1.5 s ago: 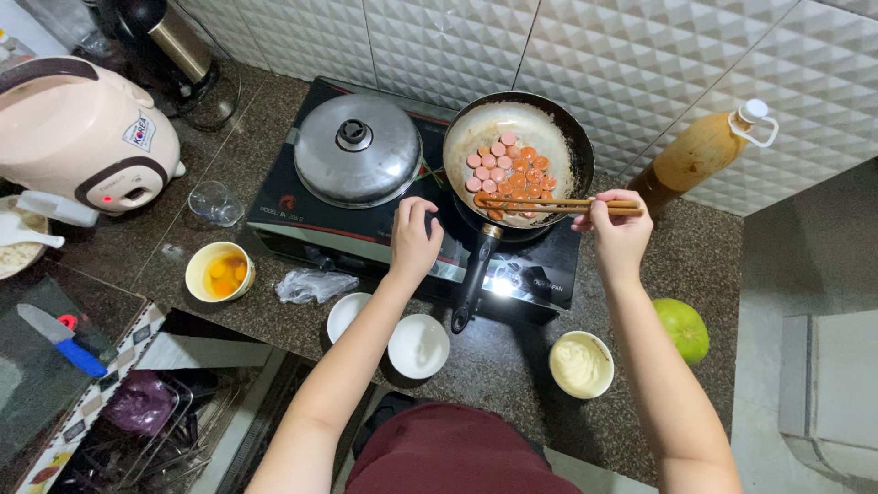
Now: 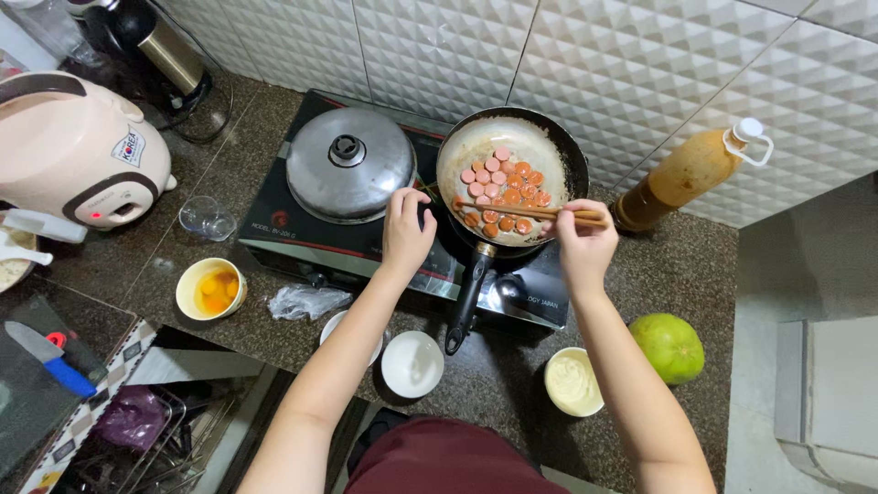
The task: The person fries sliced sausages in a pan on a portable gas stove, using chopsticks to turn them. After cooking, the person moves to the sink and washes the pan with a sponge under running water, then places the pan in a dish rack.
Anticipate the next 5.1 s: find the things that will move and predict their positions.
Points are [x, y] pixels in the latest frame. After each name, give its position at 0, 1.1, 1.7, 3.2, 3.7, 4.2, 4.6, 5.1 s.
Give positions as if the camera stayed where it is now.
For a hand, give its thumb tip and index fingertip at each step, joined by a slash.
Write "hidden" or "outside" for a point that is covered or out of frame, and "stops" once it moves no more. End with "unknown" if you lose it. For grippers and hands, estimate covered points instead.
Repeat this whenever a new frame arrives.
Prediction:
wooden chopsticks: [535, 213] [535, 222] [557, 215] [545, 203] [530, 193] [544, 191] [543, 193] [541, 215]
right hand: [563, 211]/[566, 208] [558, 231]/[558, 228] [590, 218]/[595, 216] [579, 206]/[584, 203] [554, 198]/[556, 194] [571, 191]/[576, 188] [573, 197]/[577, 193] [561, 222]/[562, 218]

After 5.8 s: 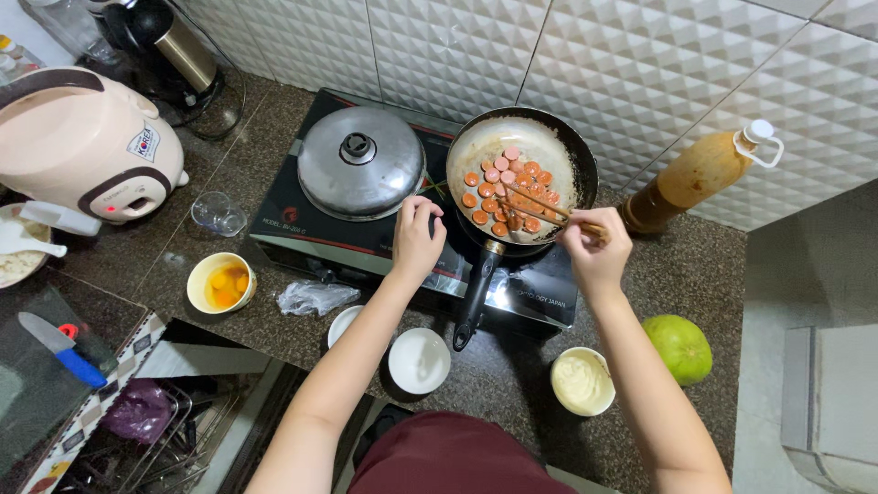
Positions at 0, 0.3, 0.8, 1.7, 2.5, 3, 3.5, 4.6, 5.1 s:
wooden chopsticks: [551, 211] [551, 208] [572, 208] [552, 201] [541, 198] [544, 199] [562, 194] [565, 197] [574, 194]
right hand: [574, 221]/[575, 218] [578, 217]/[579, 214] [605, 209]/[609, 207] [574, 212]/[575, 208] [556, 208]/[557, 206] [566, 206]/[569, 204] [589, 197]/[594, 196] [593, 204]/[596, 201] [605, 199]/[609, 197]

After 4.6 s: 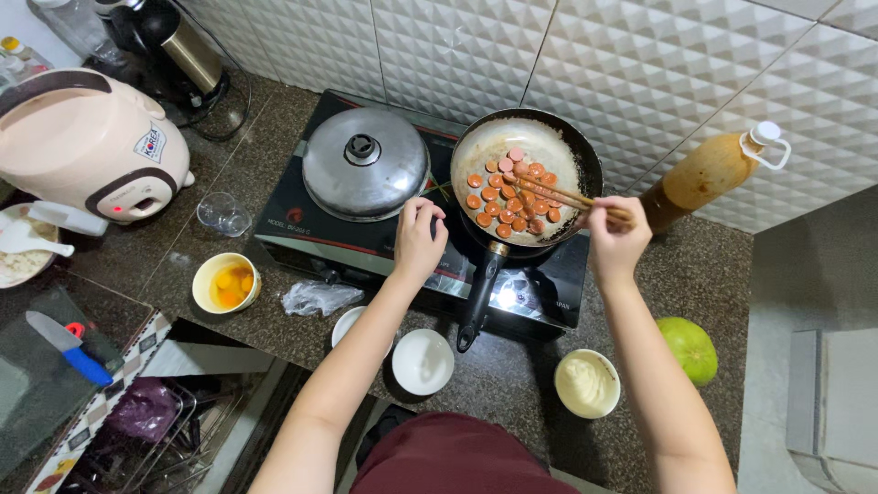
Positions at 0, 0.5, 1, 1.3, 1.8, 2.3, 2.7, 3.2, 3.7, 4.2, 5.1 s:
wooden chopsticks: [569, 198] [578, 195] [569, 209] [570, 208] [554, 190] [573, 183] [555, 188] [545, 188] [574, 180] [565, 179] [576, 196]
right hand: [598, 205]/[600, 202] [609, 201]/[613, 198] [597, 213]/[602, 212] [597, 212]/[600, 209] [570, 200]/[570, 196] [604, 187]/[607, 184] [580, 193]/[582, 190] [568, 194]/[570, 190] [602, 186]/[605, 183] [583, 191]/[584, 186] [598, 209]/[599, 204]

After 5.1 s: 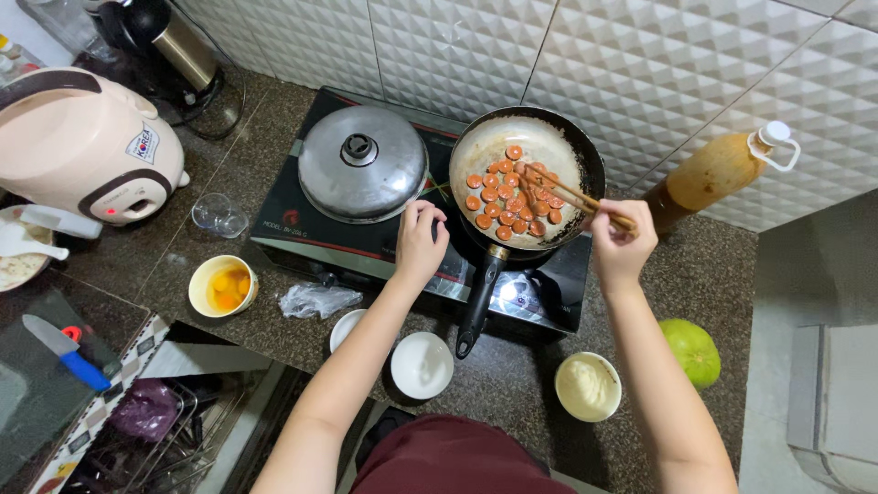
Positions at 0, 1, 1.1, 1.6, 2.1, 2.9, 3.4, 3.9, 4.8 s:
wooden chopsticks: [579, 198] [593, 188] [591, 191] [563, 187] [567, 187] [562, 195] [616, 206] [595, 292] [579, 299]
left hand: [442, 225]/[440, 218] [442, 225]/[439, 218] [442, 226]/[439, 219] [440, 226]/[437, 219] [439, 226]/[436, 219] [439, 227]/[436, 219] [444, 230]/[441, 222] [476, 257]/[475, 248] [496, 307]/[495, 308]
right hand: [601, 211]/[603, 207] [627, 195]/[632, 192] [625, 196]/[628, 193] [591, 192]/[593, 189] [598, 192]/[600, 189] [583, 203]/[582, 199] [636, 240]/[640, 233] [560, 338]/[560, 308] [492, 352]/[484, 355]

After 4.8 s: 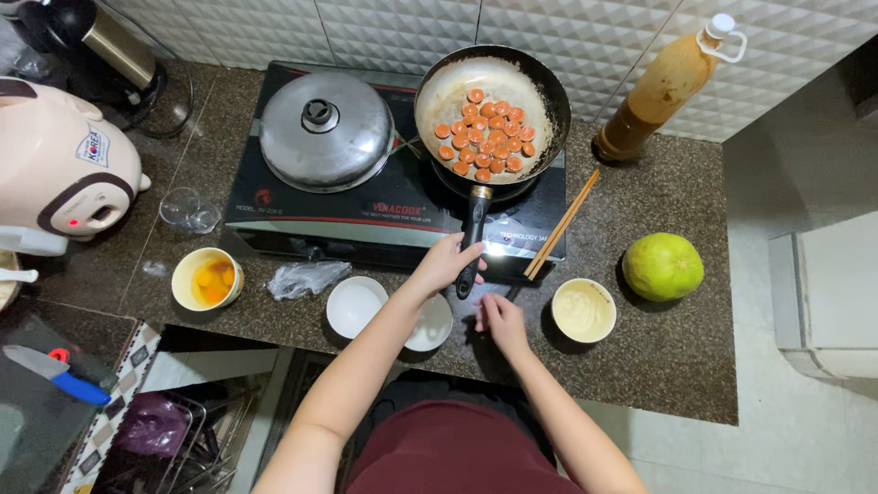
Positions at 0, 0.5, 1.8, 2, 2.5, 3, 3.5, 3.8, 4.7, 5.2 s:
steel lid with black knob: [325, 129] [325, 129] [325, 129] [325, 132] [322, 130] [367, 94] [482, 114] [494, 112] [449, 134] hidden
left hand: [482, 247]/[481, 250] [479, 242]/[478, 245] [320, 134]/[312, 114] [328, 125]/[306, 100] [333, 121]/[309, 107] [382, 84]/[361, 61] [501, 105]/[487, 80] [513, 103]/[499, 78] [329, 254]/[326, 265] outside
right hand: [487, 297]/[480, 302] [466, 263]/[465, 262] [501, 264]/[498, 263] [511, 256]/[508, 256] [474, 288]/[478, 294] [464, 275]/[475, 281] [480, 309]/[487, 310] [486, 314]/[491, 316] [432, 292]/[411, 294] [243, 462]/[230, 455]

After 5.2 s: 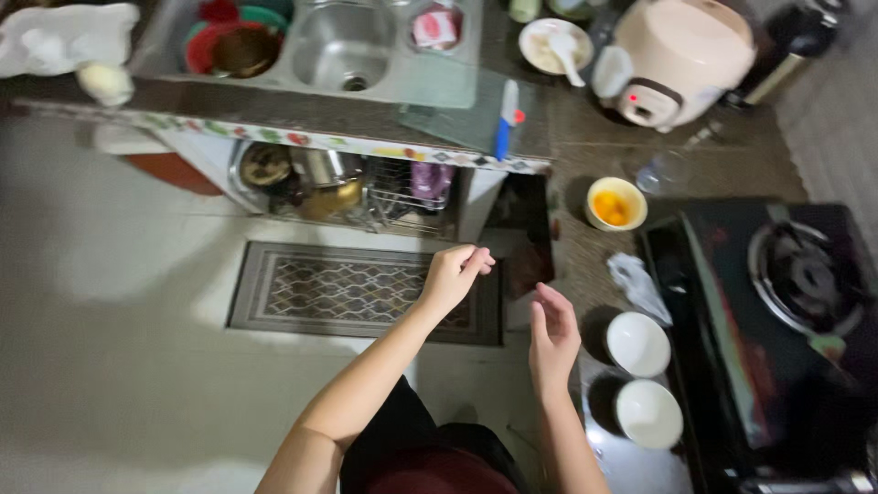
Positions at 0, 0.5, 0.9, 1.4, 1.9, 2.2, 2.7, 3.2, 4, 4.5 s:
small metal pot: [244, 52] [244, 52] [244, 52] [244, 52] [244, 52] [244, 52] [235, 31] [234, 35] outside [311, 24]
red mesh sponge: [217, 11] [217, 11] [217, 11] [217, 11] [217, 11] [217, 11] outside outside [281, 87] [294, 86]
left hand: [487, 255]/[490, 259] [346, 221]/[352, 210] [319, 177]/[327, 175] [285, 115]/[288, 112] [232, 74]/[227, 72] [213, 51]/[205, 49] [226, 66]/[209, 57] [222, 64]/[203, 52] [214, 29]/[199, 2] [284, 28]/[285, 25]
right hand: [537, 307]/[538, 294] [383, 234]/[387, 222] [375, 191]/[367, 207] [345, 107]/[341, 120] [293, 34]/[293, 37] [245, 12]/[247, 6] outside outside [270, 51]/[265, 61] [294, 53]/[284, 52]

